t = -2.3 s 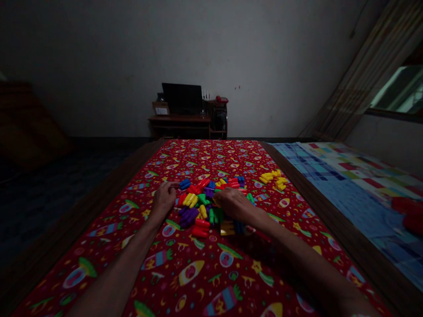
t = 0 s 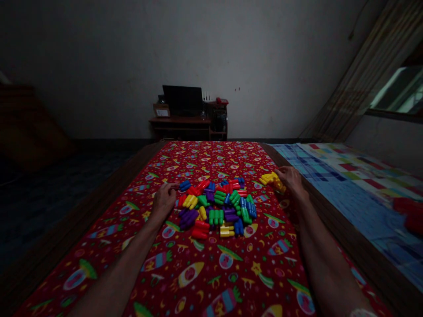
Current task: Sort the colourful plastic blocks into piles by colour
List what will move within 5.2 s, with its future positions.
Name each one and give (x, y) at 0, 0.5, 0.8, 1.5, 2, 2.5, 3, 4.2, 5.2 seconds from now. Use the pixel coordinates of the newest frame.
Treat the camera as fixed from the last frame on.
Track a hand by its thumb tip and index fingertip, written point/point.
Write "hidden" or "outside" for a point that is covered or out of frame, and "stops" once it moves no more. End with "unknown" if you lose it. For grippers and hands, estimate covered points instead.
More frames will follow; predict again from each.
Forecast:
yellow plastic block: (190, 202) (190, 202) (187, 205) (268, 178) (270, 191) (270, 191) hidden hidden hidden
yellow plastic block: (203, 213) (203, 213) (203, 213) (203, 213) (203, 214) (211, 196) (275, 175) hidden hidden
yellow plastic block: (227, 231) (227, 231) (227, 231) (227, 231) (227, 231) (227, 231) (227, 231) (226, 230) (274, 189)
right hand: (276, 170)/(276, 171) (208, 202)/(200, 197) (190, 207)/(182, 208) (268, 179)/(265, 173) (207, 218)/(201, 215) (214, 202)/(212, 189) (272, 176)/(272, 173) (230, 229)/(224, 229) (279, 184)/(280, 177)

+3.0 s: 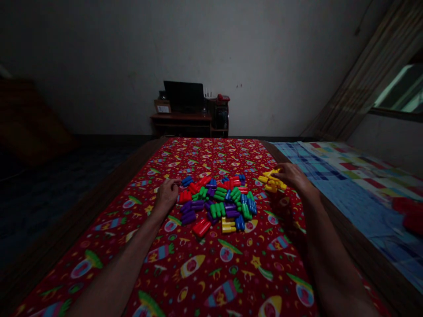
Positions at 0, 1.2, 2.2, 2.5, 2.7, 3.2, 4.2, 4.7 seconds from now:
yellow plastic block: (229, 225) (227, 225) (274, 187) (273, 187) (273, 188) (273, 188) hidden hidden
left hand: (176, 185)/(182, 184) (176, 185)/(182, 183) (175, 185)/(181, 183) (175, 185)/(181, 183) (175, 185)/(181, 183) (175, 185)/(181, 183) (175, 185)/(181, 183) (182, 181)/(189, 177)
right hand: (273, 174)/(273, 171) (230, 224)/(225, 224) (280, 182)/(280, 175) (280, 185)/(278, 178) (277, 178)/(277, 174) (225, 213)/(210, 204) (222, 192)/(222, 190) (226, 184)/(224, 188)

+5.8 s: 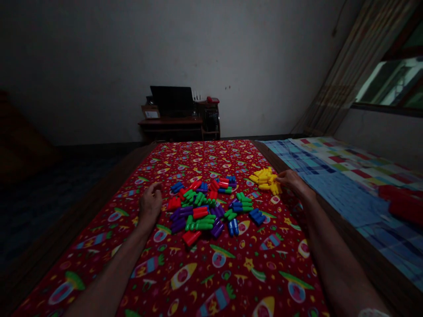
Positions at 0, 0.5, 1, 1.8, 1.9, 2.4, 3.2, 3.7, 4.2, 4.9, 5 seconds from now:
red plastic block: hidden hidden hidden (196, 207) (200, 197) (233, 182) (224, 182) (224, 182) (224, 182) hidden hidden
red plastic block: hidden hidden hidden (184, 202) (184, 202) (184, 202) (228, 176) (234, 177) (234, 177) hidden hidden
green plastic block: hidden hidden hidden (136, 223) (139, 222) (146, 222) stops
heap of mixed-colour blocks: (210, 208) (210, 208) (206, 210) (187, 228) (189, 228) (192, 230) stops
left hand: (158, 190)/(163, 185) (160, 192)/(165, 185) (160, 192)/(165, 184) (171, 190)/(183, 193) (172, 191)/(182, 193) (173, 191)/(182, 193) (173, 190)/(182, 189) (173, 191)/(181, 189) (169, 190)/(180, 184) (172, 189)/(182, 186) (175, 194)/(182, 191)
right hand: (276, 179)/(277, 182) (257, 173)/(257, 179) (230, 172)/(224, 174) (197, 207)/(194, 203) (201, 194)/(199, 192) (232, 177)/(231, 173) (225, 179)/(221, 176) (237, 173)/(236, 167) unknown

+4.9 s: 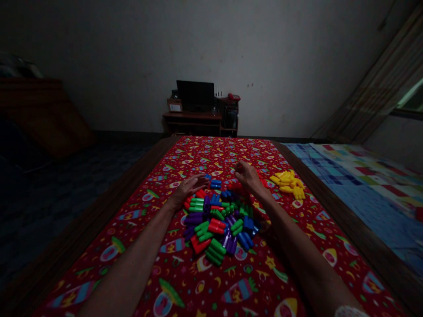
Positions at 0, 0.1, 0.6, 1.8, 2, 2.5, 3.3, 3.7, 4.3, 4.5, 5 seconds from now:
red plastic block: (200, 194) (200, 194) (203, 193) (259, 172) hidden hidden hidden hidden hidden hidden hidden
red plastic block: (187, 204) (187, 204) hidden (191, 204) (191, 188) (234, 172) hidden hidden hidden hidden hidden
red plastic block: (217, 208) (217, 208) (217, 208) (217, 208) (217, 208) (217, 208) (217, 208) (216, 206) (258, 175) hidden hidden
red plastic block: (217, 227) (217, 227) (217, 227) (217, 227) (217, 227) (217, 227) (217, 227) (217, 227) (226, 216) (223, 187) (225, 186)
left hand: (199, 179)/(206, 177) (202, 184)/(206, 182) (201, 195)/(198, 193) (196, 200)/(195, 199) (193, 184)/(190, 184) (210, 181)/(210, 174) (210, 198)/(209, 197) (207, 211)/(207, 210) (221, 214)/(220, 215) (220, 190)/(218, 191) (220, 189)/(220, 187)
right hand: (237, 175)/(232, 171) (246, 173)/(242, 171) (243, 184)/(239, 180) (258, 167)/(256, 172) (243, 168)/(239, 172) (238, 171)/(238, 177) (225, 193)/(227, 197) (215, 204)/(215, 202) (255, 172)/(254, 173) (232, 173)/(235, 182) (230, 186)/(227, 187)

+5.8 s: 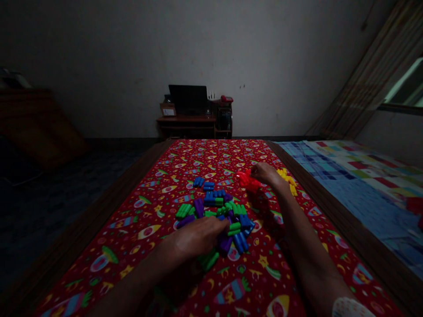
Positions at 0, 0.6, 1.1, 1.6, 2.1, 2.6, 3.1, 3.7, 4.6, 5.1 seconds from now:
red plastic block: (189, 247) (187, 246) (231, 177) hidden hidden hidden hidden hidden hidden hidden
blue plastic block: hidden hidden hidden hidden hidden hidden hidden (236, 201) (295, 214) (298, 213)
green plastic block: (184, 211) (189, 196) (182, 198) (182, 198) (182, 198) hidden hidden hidden hidden hidden
heap of mixed-colour blocks: (214, 219) (214, 219) (214, 219) (214, 219) (214, 219) (213, 220) (214, 228) (210, 227) (213, 223) (211, 220)
left hand: (215, 238)/(227, 234) (193, 198)/(195, 198) (182, 184)/(184, 182) (181, 185)/(182, 183) (180, 185)/(183, 183) (203, 182)/(207, 177) (214, 201)/(220, 199) (217, 250)/(225, 235) (215, 205)/(218, 197) (211, 206)/(213, 202)
right hand: (252, 176)/(251, 176) (190, 253)/(186, 248) (234, 177)/(239, 183) (260, 180)/(259, 179) (262, 185)/(257, 185) (229, 208)/(229, 193) (224, 206)/(221, 189) (232, 199)/(231, 201) (295, 206)/(289, 204) (269, 220)/(264, 221)

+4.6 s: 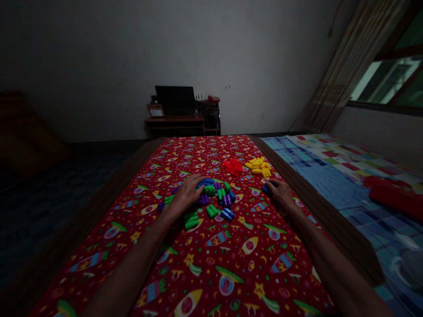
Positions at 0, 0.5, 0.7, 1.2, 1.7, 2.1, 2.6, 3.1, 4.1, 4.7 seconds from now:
blue plastic block: hidden (231, 196) (226, 197) (228, 192) (234, 190) (267, 181) (269, 183) hidden hidden hidden
heap of mixed-colour blocks: (202, 199) (201, 200) (199, 200) (195, 199) (195, 199) (194, 199) stops
pile of yellow blocks: (259, 166) (259, 166) (259, 166) (259, 166) (259, 166) (259, 166) (258, 165) (256, 165) (252, 159) (254, 158)
left hand: (203, 186)/(206, 181) (200, 189)/(202, 186) (198, 189)/(202, 184) (219, 194)/(228, 186) (215, 192)/(216, 191) (223, 203)/(226, 195) (224, 206)/(224, 203) (223, 204)/(226, 201) stops
right hand: (267, 183)/(264, 182) (245, 192)/(242, 194) (225, 202)/(226, 199) (228, 192)/(230, 194) (235, 193)/(235, 193) (267, 179)/(269, 179) (264, 171)/(266, 168) (248, 174)/(259, 159) (243, 163)/(245, 153) (237, 160)/(237, 152)

